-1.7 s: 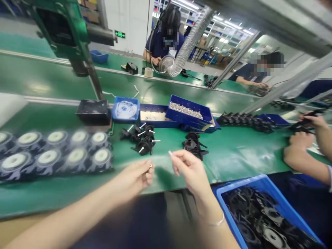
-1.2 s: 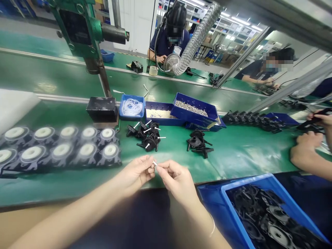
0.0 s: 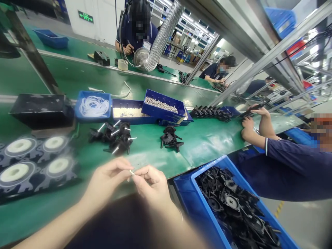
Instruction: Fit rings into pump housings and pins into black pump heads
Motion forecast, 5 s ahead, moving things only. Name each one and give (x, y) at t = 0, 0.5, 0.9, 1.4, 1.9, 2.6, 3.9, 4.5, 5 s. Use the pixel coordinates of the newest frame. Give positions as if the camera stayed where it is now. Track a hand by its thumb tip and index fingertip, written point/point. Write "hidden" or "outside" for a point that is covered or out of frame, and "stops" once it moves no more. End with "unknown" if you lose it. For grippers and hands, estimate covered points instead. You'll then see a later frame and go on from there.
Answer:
thin metal pin: (132, 173) (135, 173) (134, 174) (132, 176) (137, 168) (132, 173) (124, 163) (134, 144) (139, 133)
black pump head: (169, 139) (169, 139) (169, 139) (169, 139) (169, 139) (145, 162) (128, 154) (137, 154) (132, 134)
tiny white ring: (131, 172) (132, 173) (132, 173) (129, 176) (137, 167) (131, 173) hidden hidden hidden
left hand: (131, 170)/(129, 174) (134, 171)/(131, 176) (134, 175)/(135, 174) (132, 176)/(132, 180) (132, 175)/(132, 165) (139, 172)/(144, 149) (114, 158)/(126, 147) (133, 165)/(133, 144) (105, 154)/(108, 128)
right hand: (133, 178)/(134, 181) (136, 177)/(136, 179) (136, 177)/(136, 180) (133, 176)/(134, 180) (138, 167)/(138, 169) (133, 176)/(132, 180) (126, 168)/(124, 173) (139, 156)/(136, 162) (142, 129)/(142, 126)

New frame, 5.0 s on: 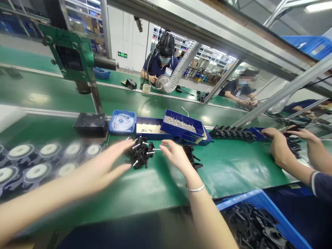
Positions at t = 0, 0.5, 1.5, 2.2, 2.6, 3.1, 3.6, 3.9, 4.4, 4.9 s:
thin metal pin: hidden hidden (209, 125) (152, 170) (145, 178) (139, 180) (144, 187) (155, 192) (159, 191) (167, 191)
tiny white ring: hidden hidden hidden (137, 172) (136, 175) (137, 178) (143, 186) (149, 187) (158, 189) (168, 189)
left hand: (130, 166)/(134, 142) (150, 130)/(148, 130) (150, 125)/(149, 125) (137, 168)/(139, 173) (136, 169)/(136, 179) (140, 171)/(135, 181) (143, 181)/(136, 188) (155, 187)/(148, 195) (161, 190)/(158, 193) (164, 197)/(164, 187)
right hand: (160, 146)/(160, 142) (205, 127)/(206, 130) (217, 121)/(215, 125) (159, 167)/(157, 170) (142, 182)/(142, 181) (140, 184)/(140, 187) (145, 191)/(144, 193) (155, 197)/(156, 201) (162, 197)/(162, 199) (169, 187)/(169, 189)

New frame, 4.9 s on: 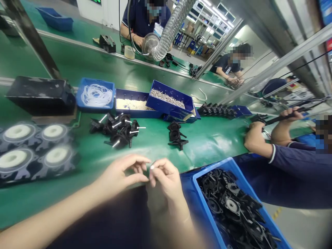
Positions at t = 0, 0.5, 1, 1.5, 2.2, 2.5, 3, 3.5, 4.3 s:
thin metal pin: (152, 168) (161, 172) (143, 162) (134, 163) (143, 146) (146, 140) (155, 136) stops
black pump head: (179, 143) (161, 160) (135, 158) (135, 157) (140, 146) (143, 142) (149, 139) stops
tiny white ring: (153, 167) (147, 164) (143, 161) hidden hidden hidden hidden hidden hidden
left hand: (148, 176)/(148, 166) (150, 182)/(147, 152) (136, 171)/(135, 149) (127, 165)/(136, 152) (129, 169)/(141, 149) (116, 157)/(117, 123) (111, 146)/(119, 119) (123, 103)/(127, 100) (135, 101)/(135, 103)
right hand: (154, 165)/(154, 167) (175, 159)/(172, 160) (145, 168)/(144, 167) (137, 169)/(135, 173) (141, 159)/(138, 164) (147, 140)/(147, 143) (200, 108)/(198, 109) (186, 106)/(188, 108) (193, 101)/(193, 104)

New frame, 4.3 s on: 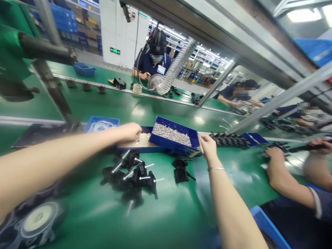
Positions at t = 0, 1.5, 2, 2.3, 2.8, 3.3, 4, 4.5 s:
thin metal pin: hidden (115, 230) (109, 235) (129, 233) (195, 187) (143, 233) (126, 219) (128, 215)
black pump head: (182, 175) (182, 175) (182, 175) (182, 175) (182, 179) (121, 210) (124, 209) (127, 211)
tiny white ring: hidden outside outside outside (197, 190) (136, 246) hidden hidden
left hand: (137, 137)/(137, 138) (93, 237)/(94, 248) (102, 245)/outside outside outside/(143, 231) outside/(118, 197) (107, 241)/(122, 209) (104, 246)/(125, 217)
right hand: (197, 135)/(198, 137) outside outside outside (193, 197)/(191, 198) outside outside/(113, 242) (119, 237)/(114, 246)

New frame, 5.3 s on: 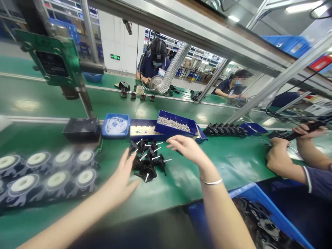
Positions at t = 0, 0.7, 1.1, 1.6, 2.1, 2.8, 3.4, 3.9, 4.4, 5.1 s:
thin metal pin: hidden hidden hidden (206, 124) (187, 138) (135, 183) (134, 184) (134, 185) (139, 192) (190, 149)
tiny white ring: hidden hidden hidden hidden hidden (133, 181) (133, 184) (133, 184) (139, 192) (189, 148)
left hand: (136, 178)/(135, 153) (147, 131)/(150, 129) (150, 132)/(151, 132) (149, 124)/(147, 125) (145, 184)/(141, 192) (133, 178)/(136, 183) (133, 182)/(133, 183) (133, 184)/(134, 183) (138, 190)/(138, 191) (148, 196)/(150, 182)
right hand: (171, 140)/(169, 141) (193, 132)/(193, 133) (196, 131)/(196, 133) (203, 123)/(205, 123) (189, 136)/(188, 137) (142, 185)/(138, 183) (140, 189)/(134, 184) (142, 191)/(136, 186) (140, 196)/(141, 200) (190, 151)/(190, 152)

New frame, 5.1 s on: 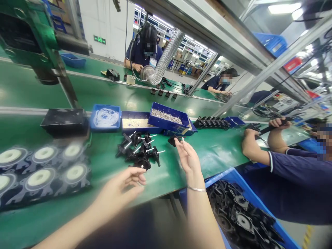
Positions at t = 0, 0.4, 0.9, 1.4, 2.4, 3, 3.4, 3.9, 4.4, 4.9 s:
thin metal pin: (183, 140) (146, 179) (129, 175) (122, 174) hidden (119, 160) (110, 142) (143, 135) (124, 154) (84, 179)
black pump head: (173, 142) (136, 165) (121, 166) (124, 168) (140, 165) (121, 164) (110, 144) (143, 140) (134, 146) (107, 165)
black pump housing with white disc: (74, 175) (74, 175) (74, 175) (74, 175) (74, 175) (83, 184) (88, 190) (95, 183) (94, 182) (92, 182)
tiny white ring: (183, 139) (146, 178) hidden hidden hidden hidden hidden hidden hidden hidden
left hand: (145, 186)/(146, 173) (120, 159)/(131, 151) (124, 175)/(117, 150) (120, 177)/(122, 152) (120, 203)/(140, 193) (83, 189)/(98, 171) (95, 193)/(104, 176) (100, 191)/(99, 167) (101, 193)/(94, 162) (103, 194)/(94, 163)
right hand: (183, 142)/(183, 143) (143, 182)/(139, 185) (134, 182)/(131, 181) (128, 181)/(122, 175) (125, 191)/(123, 174) (114, 165)/(116, 160) (105, 143)/(106, 141) (143, 139)/(142, 136) (131, 138)/(128, 142) (89, 164)/(95, 163)

